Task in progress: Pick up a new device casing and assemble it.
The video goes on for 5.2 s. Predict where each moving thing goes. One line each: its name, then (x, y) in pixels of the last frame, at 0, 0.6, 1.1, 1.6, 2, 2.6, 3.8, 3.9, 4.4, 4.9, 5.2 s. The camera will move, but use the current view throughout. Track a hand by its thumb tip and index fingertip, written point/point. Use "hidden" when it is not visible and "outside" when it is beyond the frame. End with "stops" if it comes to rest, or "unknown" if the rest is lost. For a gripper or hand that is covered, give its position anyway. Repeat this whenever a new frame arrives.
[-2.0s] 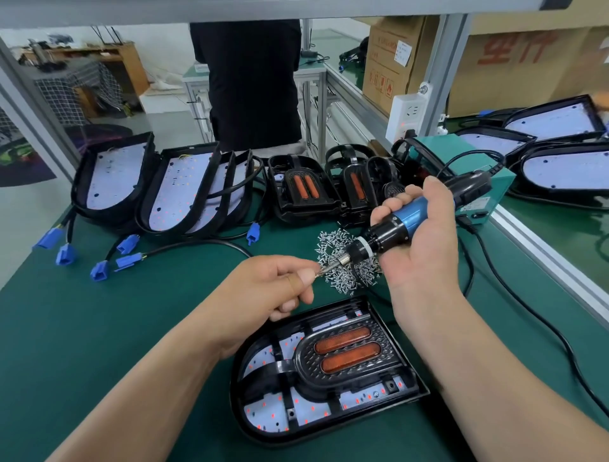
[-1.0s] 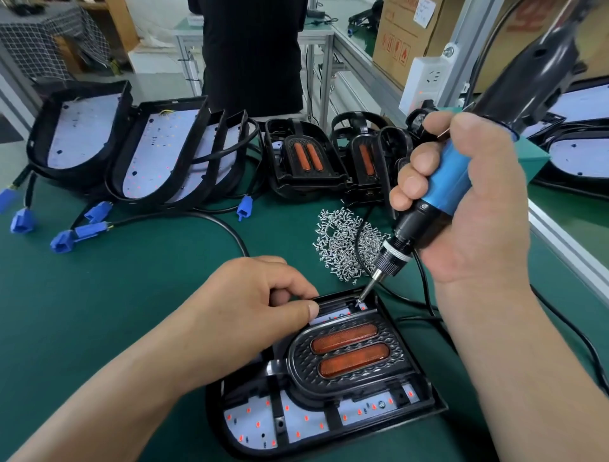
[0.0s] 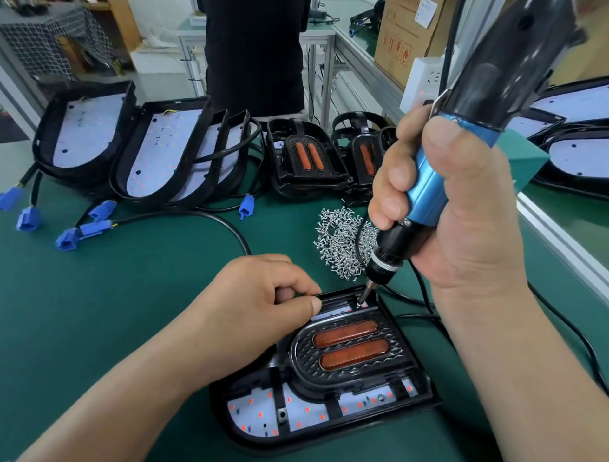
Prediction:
blue and black electric screwdriver: (445, 167) (454, 162) (444, 167) (438, 171) (428, 171) (427, 171) (401, 178) (382, 183) (348, 192) (339, 196) (332, 197)
black lamp casing with orange reflectors: (322, 371) (320, 376) (327, 376) (327, 376) (327, 376) (327, 376) (326, 376) (328, 379) (322, 385) stops
small silver screw: hidden hidden hidden hidden (293, 253) (296, 256) (285, 307) (275, 328) (263, 348) (256, 355) (254, 361)
left hand: (316, 303)/(320, 303) (320, 309)/(322, 310) (290, 270)/(315, 268) (282, 242)/(289, 251) (288, 256)/(296, 252) (293, 267)/(299, 255) (262, 310)/(255, 327) (256, 319)/(250, 336) (259, 324)/(256, 338) stops
right hand: (418, 129)/(403, 140) (400, 168)/(372, 142) unknown

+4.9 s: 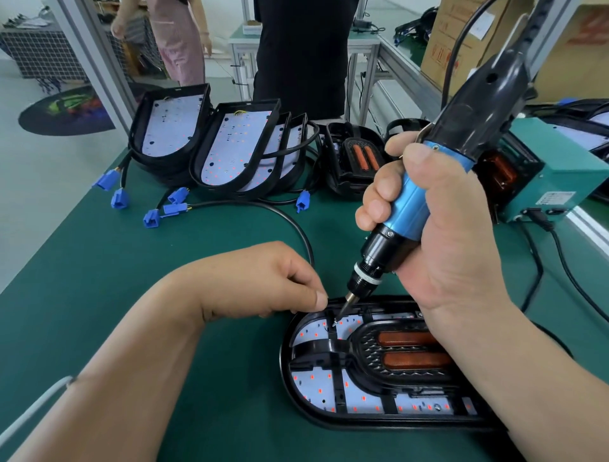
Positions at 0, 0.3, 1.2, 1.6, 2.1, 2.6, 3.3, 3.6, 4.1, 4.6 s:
blue and black electric screwdriver: (421, 189) (413, 189) (420, 183) (480, 186) (513, 182) (515, 183) (510, 183) (510, 184) (491, 182) (484, 187)
left hand: (324, 302)/(322, 316) (325, 305)/(321, 316) (325, 303)/(319, 316) (312, 269)/(329, 265) (335, 227)/(344, 232) (334, 245)/(350, 245) (358, 261)/(362, 248) (361, 262)/(366, 249) (354, 258)/(359, 247) (353, 254)/(349, 240)
right hand: (399, 157)/(388, 155) (383, 158)/(377, 156) (377, 184)/(350, 157) (475, 144)/(455, 128) (517, 143)/(505, 139) (520, 144)/(508, 140) (515, 141)/(506, 140) (515, 142)/(505, 139) (509, 131)/(494, 146) (515, 134)/(481, 158)

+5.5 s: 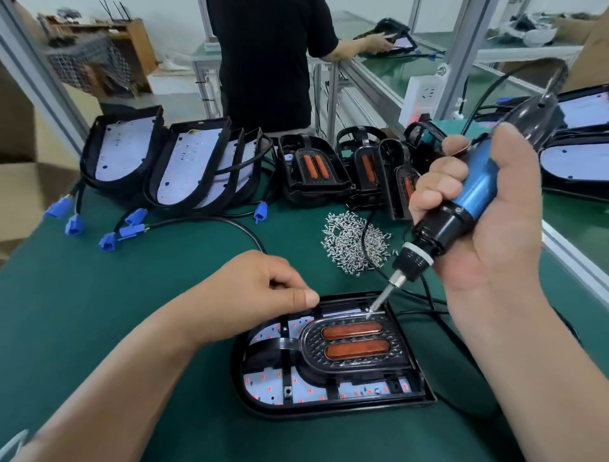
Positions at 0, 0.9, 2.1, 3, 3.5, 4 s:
blue and black electric screwdriver: (478, 186) (504, 211) hidden (419, 176) (420, 191) (426, 185)
black lamp casing with orange reflectors: (328, 354) (328, 344) hidden (338, 341) stops
small silver screw: (368, 316) (399, 368) hidden hidden hidden hidden
right hand: (492, 132)/(448, 148) (509, 168)/(459, 175) unknown

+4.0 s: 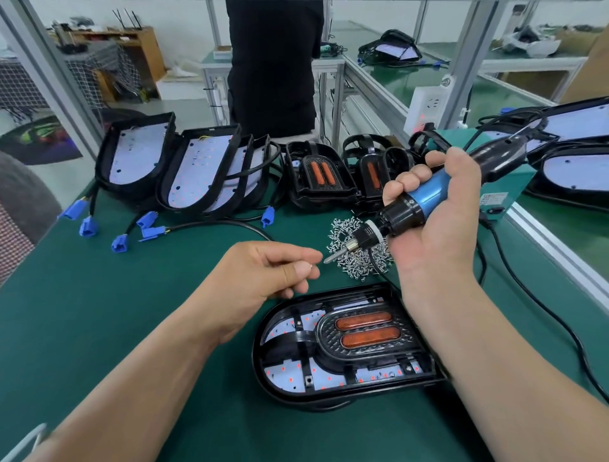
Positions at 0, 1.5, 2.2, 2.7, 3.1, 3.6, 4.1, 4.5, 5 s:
blue and black electric screwdriver: (430, 193) (411, 192) (420, 193) (369, 217) (352, 230) (338, 241) (335, 245) (342, 249) (476, 176)
black lamp casing with orange reflectors: (344, 343) (344, 343) (344, 343) (340, 351) (339, 354) (338, 357) (338, 362) (339, 361) (341, 353)
small silver screw: hidden (313, 269) (313, 276) (306, 375) (296, 386) (292, 394) (290, 398) hidden hidden
left hand: (304, 269)/(318, 258) (304, 273)/(315, 259) (286, 249)/(301, 247) (312, 299)/(306, 306) (312, 299)/(302, 315) (314, 303)/(290, 310) (304, 302)/(273, 305) (314, 302)/(288, 314) (307, 305)/(303, 312)
right hand: (437, 152)/(427, 162) (413, 147)/(407, 159) (424, 149)/(416, 161) (350, 187)/(336, 179) (332, 204)/(317, 190) (315, 231)/(295, 207) (312, 248)/(306, 235) (323, 238)/(285, 213) (501, 116)/(442, 151)

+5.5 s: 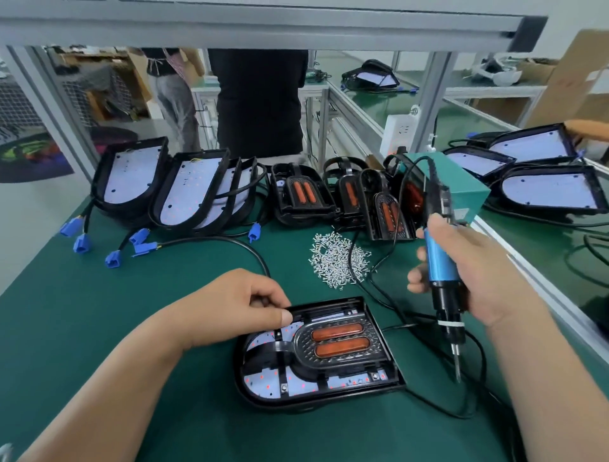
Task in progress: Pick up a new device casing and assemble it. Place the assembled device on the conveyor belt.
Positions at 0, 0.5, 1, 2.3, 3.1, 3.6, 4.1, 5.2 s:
blue and black electric screwdriver: (441, 255) (430, 286) (444, 300) (446, 290) stops
black lamp casing with orange reflectors: (317, 352) (315, 351) (317, 350) (311, 342) (289, 281) (299, 242) (380, 234) outside
left hand: (290, 318)/(286, 318) (291, 320)/(286, 319) (287, 324)/(273, 324) (277, 307)/(267, 312) (255, 259)/(251, 267) (255, 248)/(260, 233) (276, 247)/(301, 249) (283, 255)/(303, 260)
right hand: (431, 215)/(419, 237) (401, 281)/(438, 287) (403, 258)/(418, 236) (278, 242)/(272, 239) (357, 238)/(350, 218) (299, 255)/(311, 226) (406, 236)/(400, 207) outside

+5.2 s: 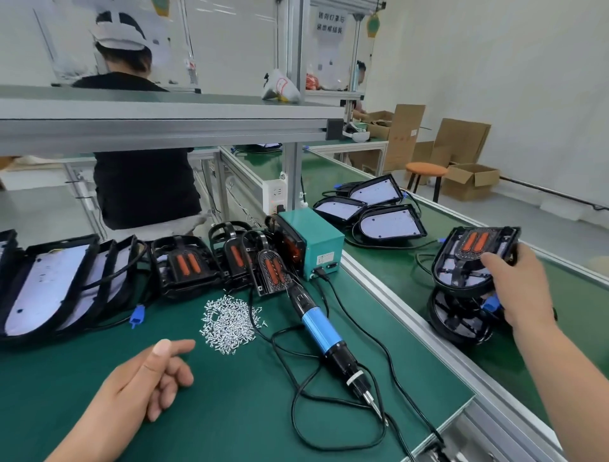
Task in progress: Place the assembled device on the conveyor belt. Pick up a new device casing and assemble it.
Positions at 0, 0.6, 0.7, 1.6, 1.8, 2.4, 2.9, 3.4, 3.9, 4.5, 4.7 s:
black lamp casing with orange reflectors: (474, 257) (465, 268) (457, 267) (457, 267) hidden hidden hidden hidden hidden hidden hidden
black lamp casing with white LED board: (46, 289) (46, 289) (46, 289) (46, 289) (46, 289) (48, 289) (43, 293) (133, 377) outside (150, 455) (151, 450)
left hand: (157, 342)/(188, 336) (165, 348)/(195, 345) (167, 349)/(196, 345) (168, 340)/(190, 345) (140, 341)/(159, 343) (38, 343)/(39, 340) outside/(18, 335) (56, 321)/(94, 337) (124, 349)/(128, 347) (130, 328)/(135, 315) (120, 344)/(124, 340)
right hand: (486, 254)/(491, 247) (476, 260)/(504, 272) (478, 260)/(505, 262) (267, 263)/(267, 276) (179, 277)/(181, 284) (77, 248)/(96, 242) (94, 264)/(93, 254) (170, 338)/(161, 323) (177, 403)/(166, 407) (178, 395)/(174, 400) (182, 389)/(175, 392)

